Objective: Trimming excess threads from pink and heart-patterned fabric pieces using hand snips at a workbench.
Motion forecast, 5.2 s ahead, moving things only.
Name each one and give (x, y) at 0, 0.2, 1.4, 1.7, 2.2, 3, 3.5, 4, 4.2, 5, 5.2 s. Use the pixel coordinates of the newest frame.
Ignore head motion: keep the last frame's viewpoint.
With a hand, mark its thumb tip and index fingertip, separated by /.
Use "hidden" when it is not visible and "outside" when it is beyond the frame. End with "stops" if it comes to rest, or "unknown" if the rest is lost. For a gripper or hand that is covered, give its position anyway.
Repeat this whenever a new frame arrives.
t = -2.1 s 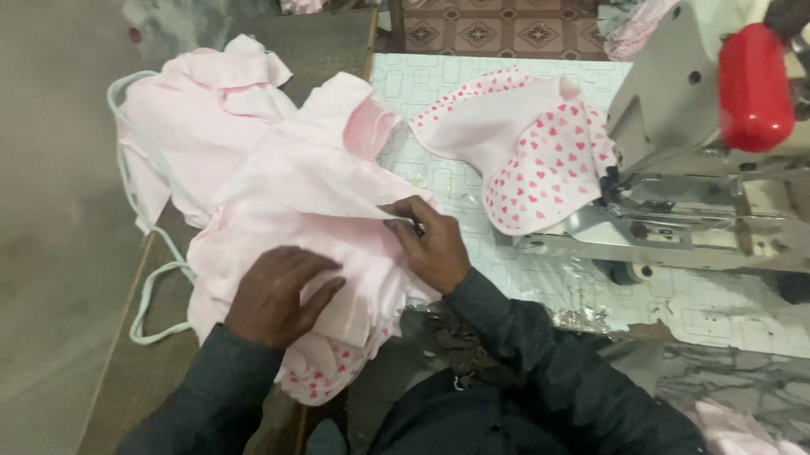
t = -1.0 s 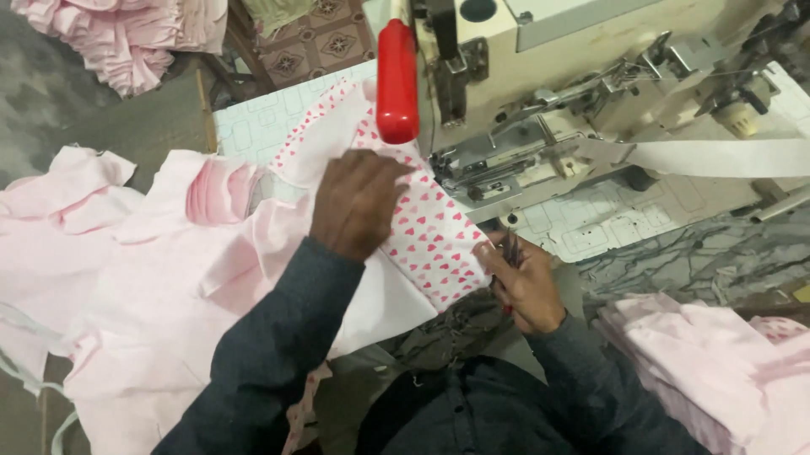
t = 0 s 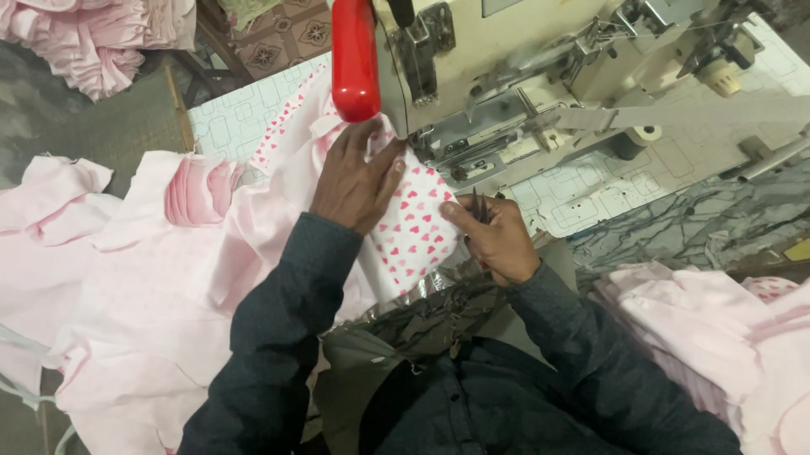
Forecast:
red-handled thread snips: (480, 212) (482, 248) (472, 253) (484, 227) (469, 268) (489, 281) (484, 299) (485, 228) (495, 233) stops
pink heart-patterned garment: (361, 240) (361, 221) (374, 244) (374, 230) (392, 225) (388, 264) (388, 271) (394, 270) (390, 265) (383, 234) (370, 227)
left hand: (396, 161)/(401, 143) (363, 190)/(372, 177) (423, 255)/(421, 176) (287, 251)/(297, 248) (360, 274)/(366, 223) (299, 442)/(328, 412) (352, 431)/(364, 439) (356, 434)/(365, 423) (356, 435)/(363, 425) (305, 368)/(337, 359) (317, 359)/(329, 338)
right hand: (449, 211)/(447, 213) (447, 222)/(446, 225) (450, 225)/(453, 227) (448, 207)/(459, 205) (442, 280)/(443, 269) (461, 298)/(449, 282) (476, 343)/(454, 297) (443, 230)/(446, 213) (453, 239)/(456, 223) (456, 242)/(457, 235) (457, 243)/(455, 230)

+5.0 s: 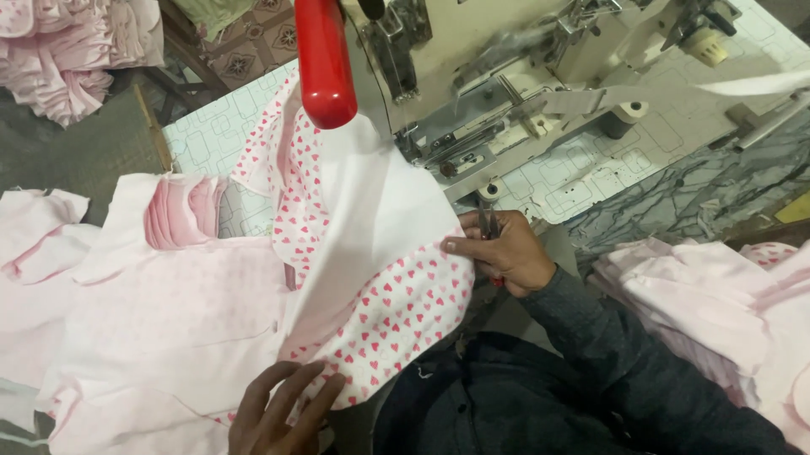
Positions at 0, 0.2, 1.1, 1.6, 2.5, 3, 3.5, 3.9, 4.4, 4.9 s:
red-handled thread snips: (490, 234) (488, 234) (446, 255) (484, 208) (449, 299) (392, 301) (347, 302) (356, 390) (303, 425) (297, 430)
pink heart-patterned garment: (263, 152) (263, 152) (263, 152) (263, 152) (279, 106) (212, 238) (167, 395) (189, 379) (166, 416) (171, 409)
pink heart-patterned garment: (373, 240) (359, 234) (349, 219) (368, 222) stops
left hand: (302, 393)/(335, 379) (313, 384)/(324, 360) (286, 327)/(332, 315) (445, 315)/(460, 297) (276, 141)/(259, 65) (174, 207)/(129, 251) outside (279, 418)/(257, 416) outside/(227, 444) outside/(242, 440)
right hand: (448, 244)/(448, 236) (448, 245)/(446, 231) (419, 237)/(410, 231) (443, 209)/(454, 199) (420, 305)/(410, 275) (349, 375)/(324, 368) (330, 326)/(310, 289) (353, 410)/(321, 383) (278, 440)/(271, 426) (267, 447)/(266, 429)

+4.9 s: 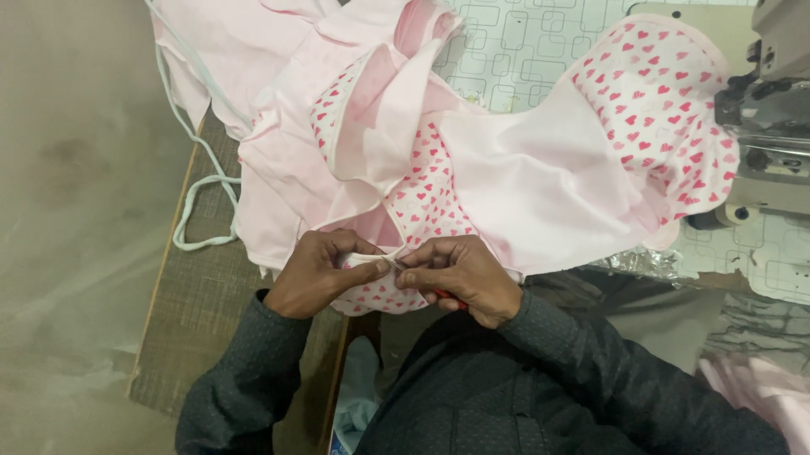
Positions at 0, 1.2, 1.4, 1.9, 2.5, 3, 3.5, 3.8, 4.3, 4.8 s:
red-handled thread snips: (430, 286) (528, 266) (533, 255) (532, 242) (540, 210) (375, 153) (424, 225) (718, 337) outside outside
pink heart-patterned garment: (367, 196) (385, 177) (385, 177) (385, 177) (385, 177) (331, 236) (349, 273) (500, 347) (642, 313) (698, 350)
left hand: (385, 271)/(387, 260) (472, 238)/(471, 229) (484, 237)/(483, 223) (506, 237)/(507, 225) (474, 307)/(463, 295) (318, 289)/(279, 331) (301, 261)/(285, 256) (366, 247)/(381, 230) (546, 269)/(588, 241) (670, 320)/(585, 293)
right hand: (404, 280)/(403, 266) (510, 282)/(517, 240) (523, 270)/(528, 240) (518, 257)/(523, 228) (481, 225)/(501, 225) (379, 149)/(352, 146) (411, 230)/(398, 209) (622, 345)/(603, 302) (777, 362)/(781, 345) outside/(767, 337)

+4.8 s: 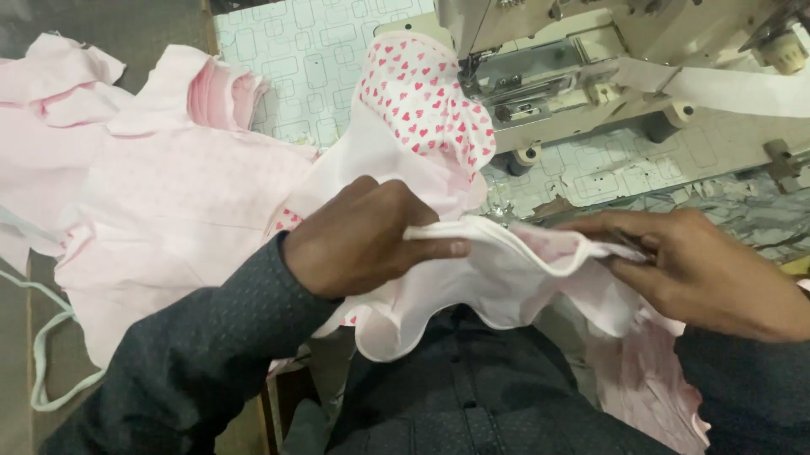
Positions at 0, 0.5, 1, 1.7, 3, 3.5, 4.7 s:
red-handled thread snips: (629, 245) (331, 356) outside hidden (287, 337) (308, 332) (528, 208)
pink heart-patterned garment: (494, 272) (312, 434) outside outside outside stops
pink heart-patterned garment: (399, 145) (399, 145) (399, 145) (399, 145) (399, 145) (399, 145) (390, 192)
stack of pink fabric pieces: (177, 209) (177, 209) (177, 209) (177, 209) (142, 181) (167, 173) (158, 174)
left hand: (465, 258)/(401, 266) (269, 452)/(326, 408) outside (146, 412)/(72, 395) (25, 192)/(10, 182) (78, 189)/(44, 184) (343, 223)/(322, 198)
right hand: (597, 273)/(548, 238) (455, 367)/(446, 370) outside (244, 361)/(169, 371) (293, 309)/(236, 298) (328, 305)/(262, 298) (495, 197)/(482, 211)

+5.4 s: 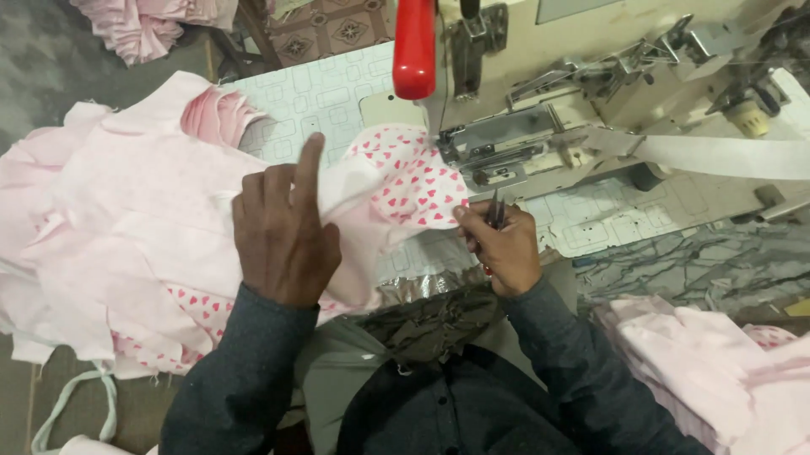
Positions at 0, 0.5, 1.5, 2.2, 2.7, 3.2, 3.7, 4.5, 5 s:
red-handled thread snips: (494, 221) (496, 222) (476, 281) (514, 226) (533, 248) (527, 261) (525, 271) (529, 233) (493, 240)
pink heart-patterned garment: (373, 209) (367, 224) (399, 246) (424, 240) (416, 227) (422, 238) (431, 234) (417, 200) (407, 190)
left hand: (313, 223)/(301, 140) (397, 305)/(405, 302) (435, 224)/(454, 183) (413, 189)/(413, 167) (368, 179)/(338, 154) (385, 258)/(412, 240) (429, 255)/(465, 228) (430, 182)/(379, 181) (364, 188)/(342, 159)
right hand: (457, 208)/(461, 215) (460, 209)/(464, 210) (440, 271)/(439, 268) (474, 229)/(478, 222) (482, 232)/(505, 223) (490, 259)/(480, 263) (490, 270)/(482, 274) (485, 223)/(488, 217) (468, 211)/(471, 219)

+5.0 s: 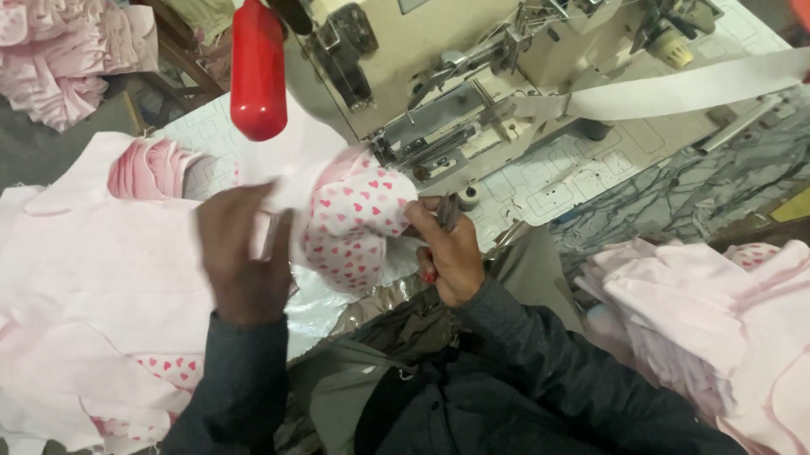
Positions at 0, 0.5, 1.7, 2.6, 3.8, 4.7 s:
red-handled thread snips: (440, 230) (431, 242) hidden (404, 270) (443, 209) (385, 272)
pink heart-patterned garment: (335, 202) (314, 189) (287, 169) (231, 173) stops
pink heart-patterned garment: (108, 259) (108, 259) (108, 259) (280, 345) (359, 258) (333, 234)
left hand: (291, 212)/(257, 188) (378, 235)/(383, 183) (273, 186)/(275, 142) (261, 292)/(256, 291) (356, 159)/(356, 150) (362, 207)/(382, 185)
right hand: (407, 208)/(415, 214) (390, 229)/(396, 235) (320, 290)/(303, 282) (367, 277)/(359, 278) (398, 205)/(402, 209) (332, 243)/(344, 244)

